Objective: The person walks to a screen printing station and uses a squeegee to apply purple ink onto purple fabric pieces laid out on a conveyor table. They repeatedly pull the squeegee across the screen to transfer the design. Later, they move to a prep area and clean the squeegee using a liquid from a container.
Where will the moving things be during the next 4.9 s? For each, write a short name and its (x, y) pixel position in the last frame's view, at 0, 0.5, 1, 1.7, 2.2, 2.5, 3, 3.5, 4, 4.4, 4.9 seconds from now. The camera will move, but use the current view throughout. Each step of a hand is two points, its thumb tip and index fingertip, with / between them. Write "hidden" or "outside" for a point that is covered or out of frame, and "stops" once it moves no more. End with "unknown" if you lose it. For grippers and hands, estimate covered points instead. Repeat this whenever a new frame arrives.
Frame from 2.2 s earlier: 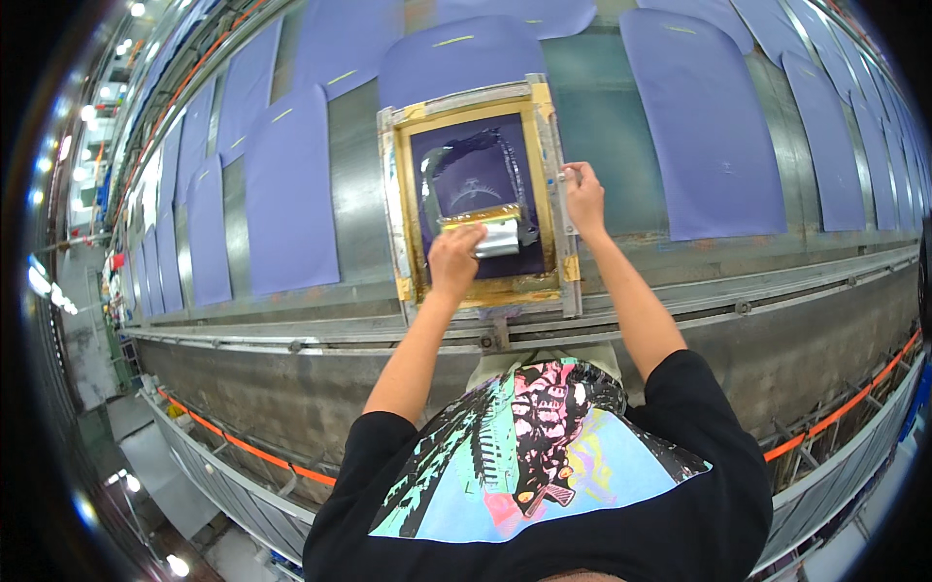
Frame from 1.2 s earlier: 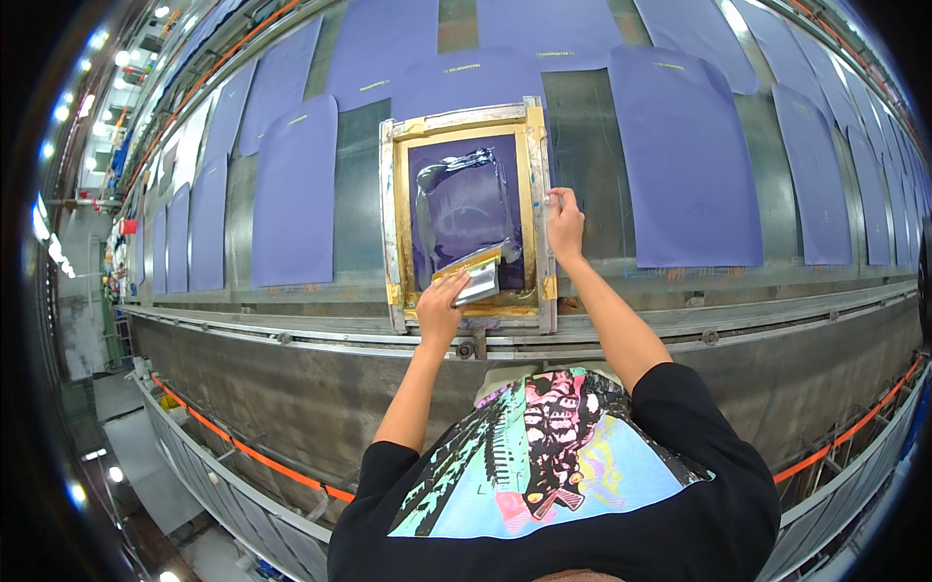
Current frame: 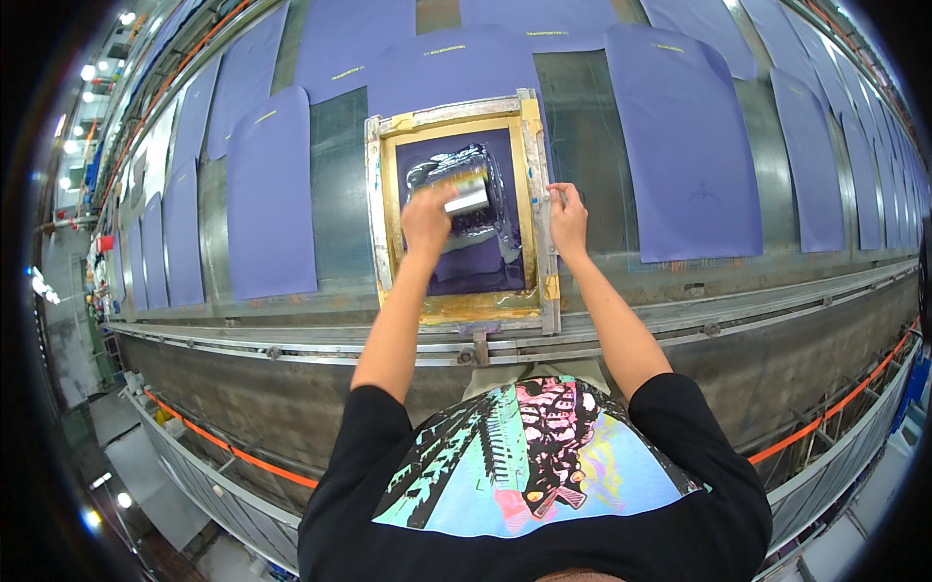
wood and metal printing screen with purple mesh: (462, 210) (462, 210) (444, 219) (295, 237) (295, 237) (295, 237) (295, 237) (295, 237) (290, 248) (284, 275) (280, 279)
metal-handled squeegee: (454, 195) (460, 186) (467, 274) (318, 284) (313, 202) (323, 268) (329, 260) (324, 231) (320, 294) (305, 325) (289, 333)
left hand: (442, 208)/(454, 196) (442, 196)/(456, 186) (448, 294)/(459, 268) (309, 306)/(311, 284) (303, 225)/(308, 207) (312, 271)/(321, 259) (316, 269)/(327, 258) (312, 240)/(323, 228) (313, 303)/(314, 289) (300, 336)/(303, 322) (289, 351)/(287, 335)
right hand: (554, 189)/(552, 190) (554, 189)/(552, 189) (543, 176)/(541, 175) (368, 205)/(369, 203) (383, 202)/(386, 201) (390, 205)/(394, 205) (394, 208)/(398, 208) (397, 206)/(400, 205) (367, 197)/(371, 195) (344, 242)/(347, 237) (327, 257)/(329, 252)

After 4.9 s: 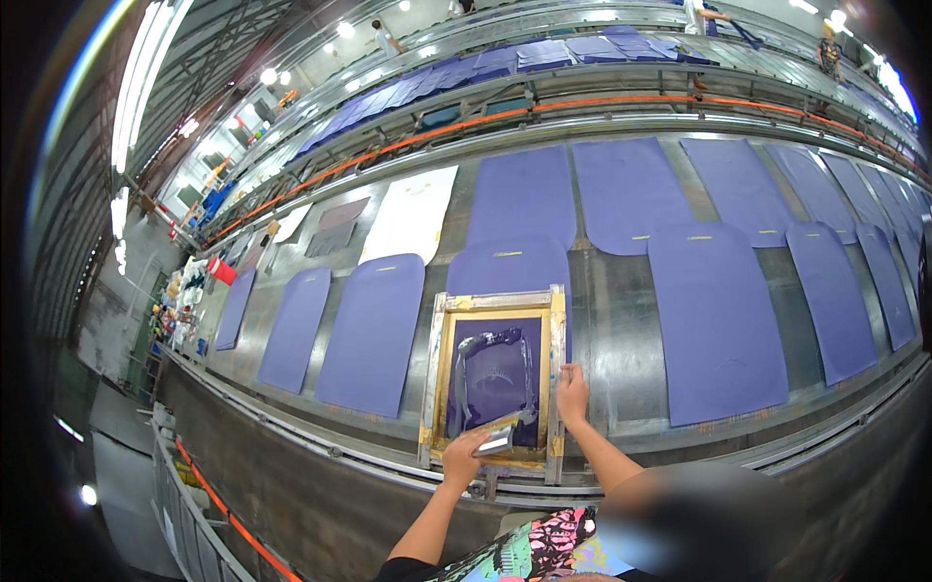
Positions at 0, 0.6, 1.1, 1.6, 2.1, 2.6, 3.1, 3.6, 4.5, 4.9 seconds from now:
wood and metal printing screen with purple mesh: (494, 381) (494, 381) (494, 381) (494, 381) (495, 383) (377, 370) (362, 372) stops
metal-handled squeegee: (492, 435) (499, 352) (494, 372) (496, 377) (494, 423) (379, 409) (354, 422) (368, 367) (369, 351) (363, 400)
left hand: (483, 452)/(492, 436) (487, 364)/(496, 353) (484, 378)/(494, 369) (484, 382)/(495, 373) (483, 429)/(495, 417) (370, 421)/(378, 407) (346, 428)/(354, 418) (360, 372)/(367, 367) (361, 359)/(368, 350) (357, 405)/(364, 396)
right hand: (566, 371)/(566, 368) (567, 371)/(567, 370) (570, 370)/(572, 369) (569, 369)/(569, 370) (573, 363)/(572, 362) (431, 364)/(434, 363) (415, 366)/(418, 366) stops

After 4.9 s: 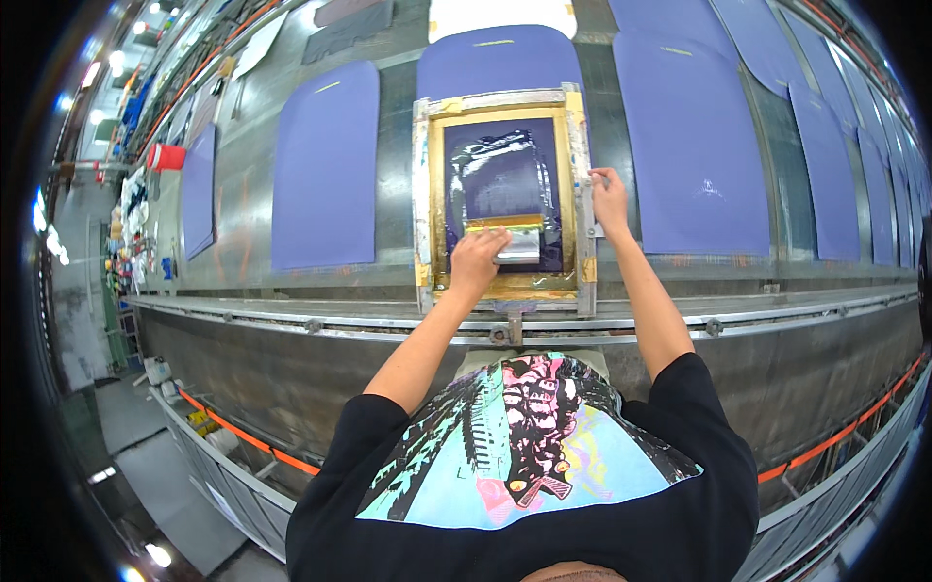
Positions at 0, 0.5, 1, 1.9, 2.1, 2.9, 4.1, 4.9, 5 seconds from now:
wood and metal printing screen with purple mesh: (504, 195) (359, 203) (327, 212) (340, 213) stops
metal-handled squeegee: (505, 242) (373, 254) (325, 281) (325, 188) (331, 242) (329, 246) (313, 256) (299, 237) (299, 197)
left hand: (492, 253)/(508, 235) (361, 273)/(370, 253) (314, 294)/(321, 279) (317, 205)/(322, 189) (320, 247)/(329, 234) (317, 250)/(327, 241) (301, 263)/(310, 251) (293, 256)/(293, 239) (297, 220)/(296, 205)
right hand: (596, 172)/(594, 172) (430, 180)/(433, 178) (377, 191)/(382, 189) (390, 194)/(394, 193) stops

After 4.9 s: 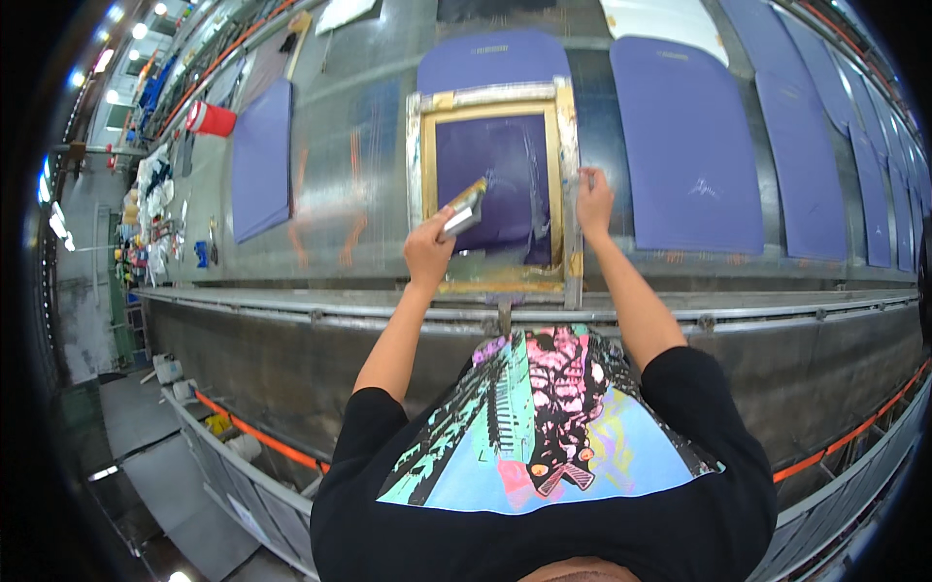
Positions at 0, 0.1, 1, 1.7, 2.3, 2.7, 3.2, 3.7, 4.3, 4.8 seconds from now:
metal-handled squeegee: (460, 212) (452, 165) (497, 270) (497, 242) (496, 145) (499, 239) (500, 172) (496, 277) (491, 197) (495, 227)
left hand: (445, 236)/(451, 214) (447, 193)/(444, 175) (484, 274)/(502, 262) (485, 252)/(488, 239) (479, 153)/(485, 142) (481, 241)/(496, 234) (481, 175)/(494, 169) (485, 283)/(496, 269) (472, 203)/(478, 191) (481, 245)/(496, 228)

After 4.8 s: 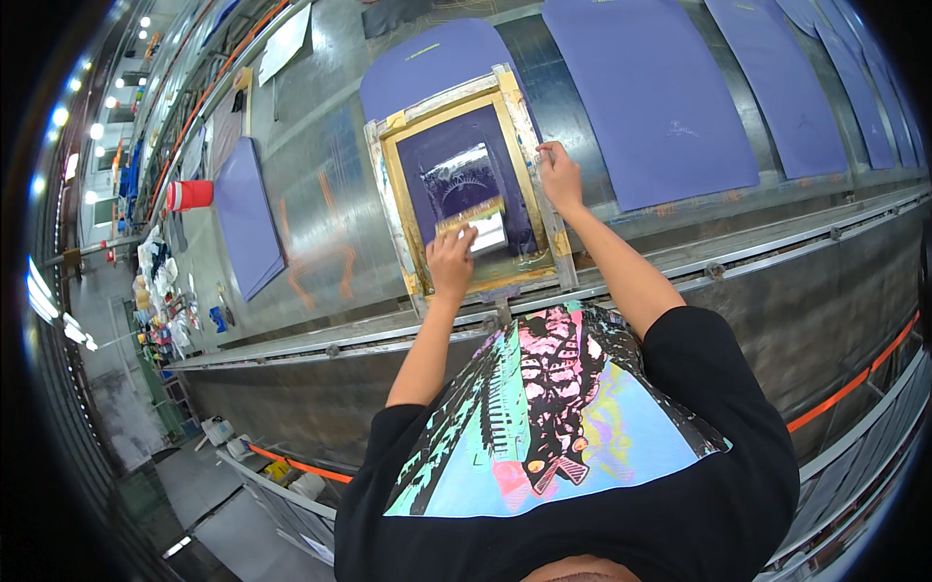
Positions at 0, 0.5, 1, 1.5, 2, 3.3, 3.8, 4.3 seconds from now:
wood and metal printing screen with purple mesh: (466, 189) (465, 188) (479, 150) (350, 249) (316, 360) (278, 370) (258, 371) (241, 368)
metal-handled squeegee: (473, 228) (469, 307) (419, 217) (322, 327) (335, 420) (294, 397) (273, 388) (253, 386)
left hand: (464, 250)/(474, 230) (452, 326)/(461, 303) (403, 224)/(412, 206) (305, 322)/(316, 307) (327, 433)/(332, 418) (290, 402)/(297, 398) (270, 394)/(276, 390) (249, 389)/(256, 388)
right hand: (543, 151)/(541, 150) (537, 150)/(537, 143) (560, 121)/(559, 120) (401, 231)/(400, 229) (302, 328)/(305, 326) (259, 357)/(256, 352) (239, 358)/(240, 358) (227, 355)/(228, 354)

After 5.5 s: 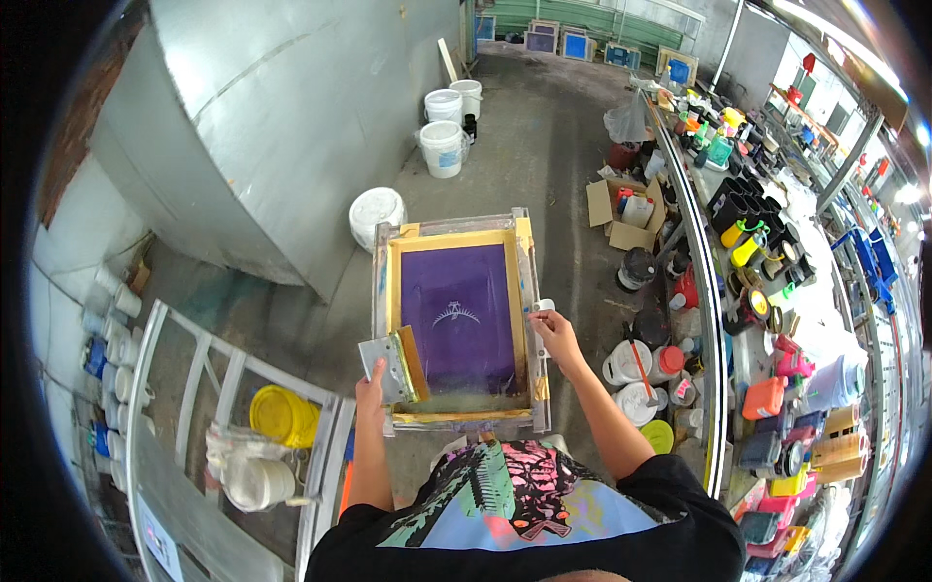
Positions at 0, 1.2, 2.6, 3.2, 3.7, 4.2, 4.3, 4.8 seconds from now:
wood and metal printing screen with purple mesh: (457, 322) (493, 130) (552, 67) (601, 71) (643, 89) (660, 100) stops
metal-handled squeegee: (393, 367) (455, 152) (524, 71) (576, 67) (634, 83) (656, 96) (659, 97) (661, 105)
left hand: (380, 359)/(385, 365) (448, 145)/(451, 157) (523, 66)/(522, 75) (578, 61)/(574, 68) (636, 79)/(634, 85) (659, 93)/(657, 98) (662, 94)/(659, 100) (665, 102)/(661, 108)
right hand: (533, 316)/(531, 314) (523, 126)/(523, 124) (571, 65)/(571, 68) (618, 71)/(616, 73) (649, 95)/(646, 95) (657, 104)/(654, 104) (658, 105)/(657, 106) (657, 98)/(658, 100)

